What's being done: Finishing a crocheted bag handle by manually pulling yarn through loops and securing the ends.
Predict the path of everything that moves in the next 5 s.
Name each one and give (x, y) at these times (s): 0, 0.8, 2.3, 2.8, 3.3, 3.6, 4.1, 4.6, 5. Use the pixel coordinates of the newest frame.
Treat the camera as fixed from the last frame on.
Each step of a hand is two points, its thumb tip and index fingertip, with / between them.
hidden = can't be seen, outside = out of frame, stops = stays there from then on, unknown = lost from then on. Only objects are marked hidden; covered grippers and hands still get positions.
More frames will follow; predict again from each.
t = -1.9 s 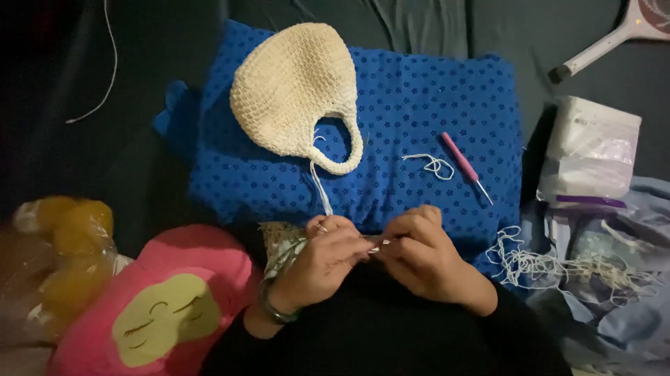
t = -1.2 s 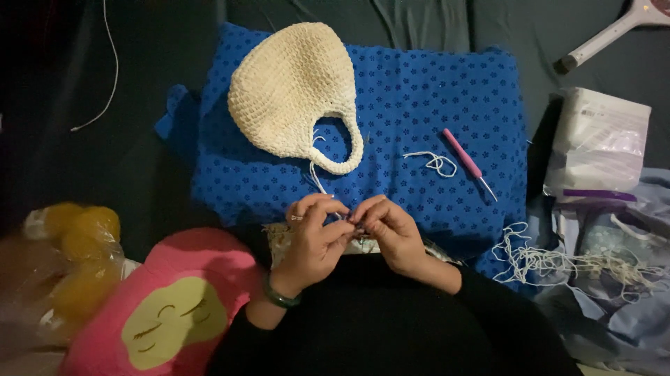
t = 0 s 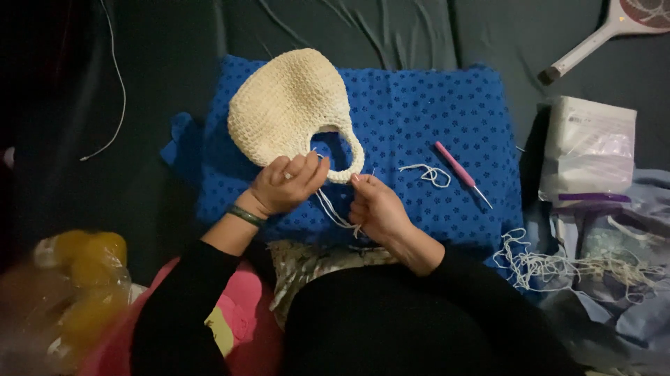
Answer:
cream crocheted bag: (292, 113) (279, 160) (272, 188) (287, 177) (284, 177) (276, 181) (282, 184) (304, 191) (286, 181)
metal yarn needle: (374, 172) (315, 109) hidden hidden hidden (314, 124) (321, 131) hidden hidden
left hand: (320, 167)/(325, 162) (252, 139)/(237, 117) (252, 156)/(240, 152) (248, 158)/(228, 142) (246, 154)/(232, 143) (253, 173)/(237, 166) (265, 194)/(266, 174) (273, 227)/(306, 207) (270, 184)/(294, 147)
right hand: (351, 175)/(351, 182) (308, 113)/(328, 71) (270, 150)/(251, 136) (290, 150)/(304, 111) (305, 127)/(304, 111) (308, 133)/(307, 103) (309, 144)/(325, 96) (335, 191)/(329, 174) (318, 146)/(313, 103)

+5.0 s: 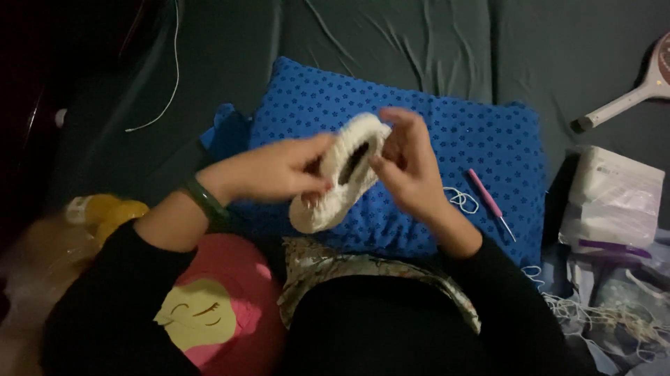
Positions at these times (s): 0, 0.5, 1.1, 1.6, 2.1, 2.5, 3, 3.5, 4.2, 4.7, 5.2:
cream crocheted bag: (340, 180) (339, 157) (349, 164) (347, 175) (317, 165) (332, 163) (327, 163) (334, 171) (335, 190) (344, 192) (337, 164)
metal yarn needle: hidden hidden hidden hidden hidden hidden (310, 233) (339, 202) (385, 154) hidden hidden
left hand: (325, 180)/(349, 151) (328, 123)/(319, 96) (338, 132)/(335, 108) (323, 156)/(337, 135) (298, 211)/(311, 193) (293, 191)/(302, 179) (298, 202)/(302, 190) (300, 218)/(307, 197) (310, 187)/(304, 176) (317, 202)/(322, 198) (300, 148)/(300, 147)
right hand: (375, 153)/(380, 113) (432, 171)/(432, 129) (451, 180)/(442, 165) (368, 182)/(361, 158) (313, 235)/(312, 199) (302, 213)/(319, 197) (299, 222)/(313, 213) (333, 204)/(342, 169) (373, 140)/(368, 130) (367, 172)/(344, 149) (419, 80)/(398, 66)

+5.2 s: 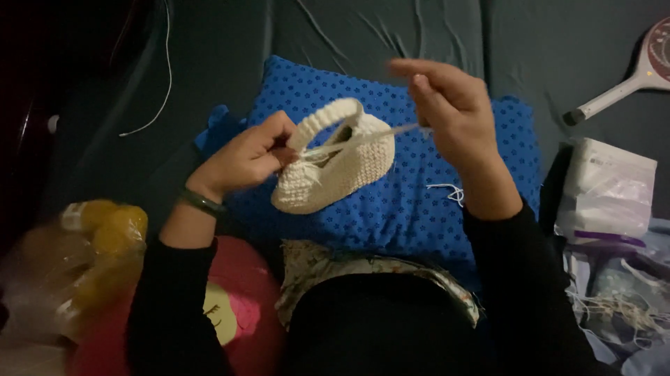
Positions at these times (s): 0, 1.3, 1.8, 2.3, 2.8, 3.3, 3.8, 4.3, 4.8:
cream crocheted bag: (335, 165) (346, 142) (350, 147) (354, 144) (358, 143) (365, 146) (358, 153) stops
metal yarn needle: hidden hidden hidden hidden hidden (356, 246) (338, 244) (368, 280) (343, 198)
left hand: (297, 150)/(298, 149) (303, 141)/(306, 128) (313, 150)/(321, 147) (329, 144)/(338, 139) (335, 141)/(346, 131) (334, 149)/(337, 146) (311, 173)/(328, 159) (304, 185)/(317, 175) (306, 195)/(314, 179)
right hand: (415, 79)/(394, 66) (367, 169)/(360, 169) (444, 120)/(423, 133) (402, 146)/(384, 154) (451, 166)/(440, 158) (366, 237)/(343, 231) (341, 252)/(342, 239) (370, 274)/(371, 278) (355, 198)/(342, 196)

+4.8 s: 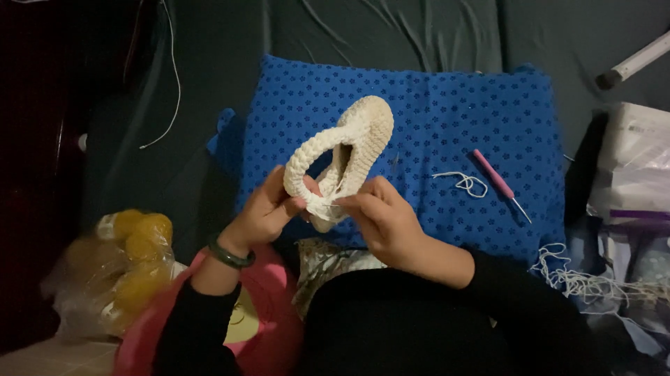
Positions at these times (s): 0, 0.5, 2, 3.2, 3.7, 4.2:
cream crocheted bag: (349, 153) (359, 172) (349, 175) (353, 178) (344, 183) (351, 183)
left hand: (303, 199)/(310, 182) (314, 237)/(311, 221) (299, 205)/(270, 195) (325, 209)/(308, 202) (298, 177)/(290, 182) (320, 184)/(305, 192)
right hand: (349, 201)/(337, 200) (339, 231)/(326, 227) (295, 240)/(290, 234) (348, 166)/(379, 119) (373, 169)/(377, 164) (374, 166)/(377, 157)

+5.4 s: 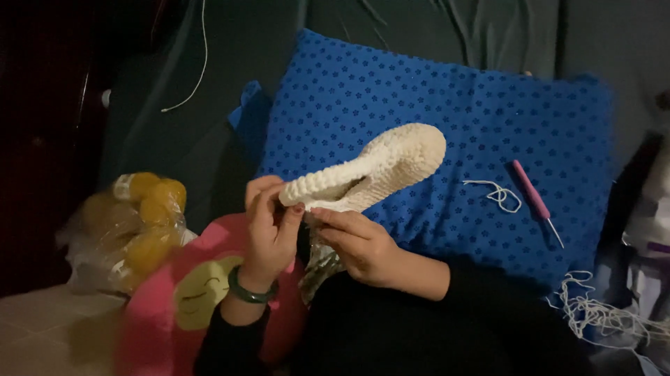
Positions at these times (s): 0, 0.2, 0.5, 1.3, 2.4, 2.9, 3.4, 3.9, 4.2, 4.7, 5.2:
cream crocheted bag: (379, 169) (374, 175) (370, 179) (375, 191) (386, 185) (391, 187) (390, 186) (392, 188) (392, 189) (394, 182) (396, 178)
left hand: (299, 204)/(289, 188) (291, 205)/(285, 197) (287, 208)/(284, 206) (287, 216)/(289, 210) (305, 215)/(302, 209) (318, 220)/(304, 195) (311, 215)/(313, 211) (316, 212)/(318, 214) (323, 214)/(322, 209) (313, 206)/(318, 209) (315, 195)/(314, 184)
right hand: (323, 239)/(317, 232) (320, 243)/(312, 237) (320, 246)/(315, 239) (331, 252)/(325, 247) (341, 228)/(330, 228) (344, 239)/(340, 239) (339, 233)/(334, 230) (349, 234)/(338, 230) (348, 234)/(334, 231) (339, 228)/(341, 225) (346, 219)/(348, 217)

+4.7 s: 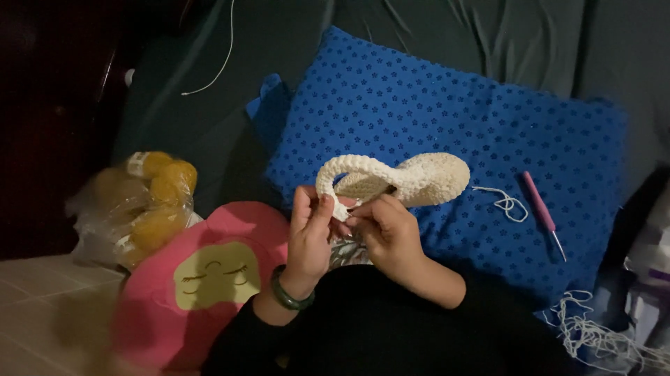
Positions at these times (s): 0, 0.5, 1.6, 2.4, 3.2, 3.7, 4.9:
cream crocheted bag: (408, 180) (410, 177) (402, 169) (389, 159) (387, 160) stops
left hand: (327, 194)/(331, 199) (330, 185)/(329, 175) (339, 207)/(338, 188) (326, 185)/(327, 183) (319, 185)/(323, 184) stops
right hand: (349, 219)/(352, 216) (357, 211)/(359, 209) (346, 212)/(351, 211) (333, 205)/(338, 204) (336, 204)/(339, 204) (339, 202)/(339, 202) (332, 200)/(337, 201)

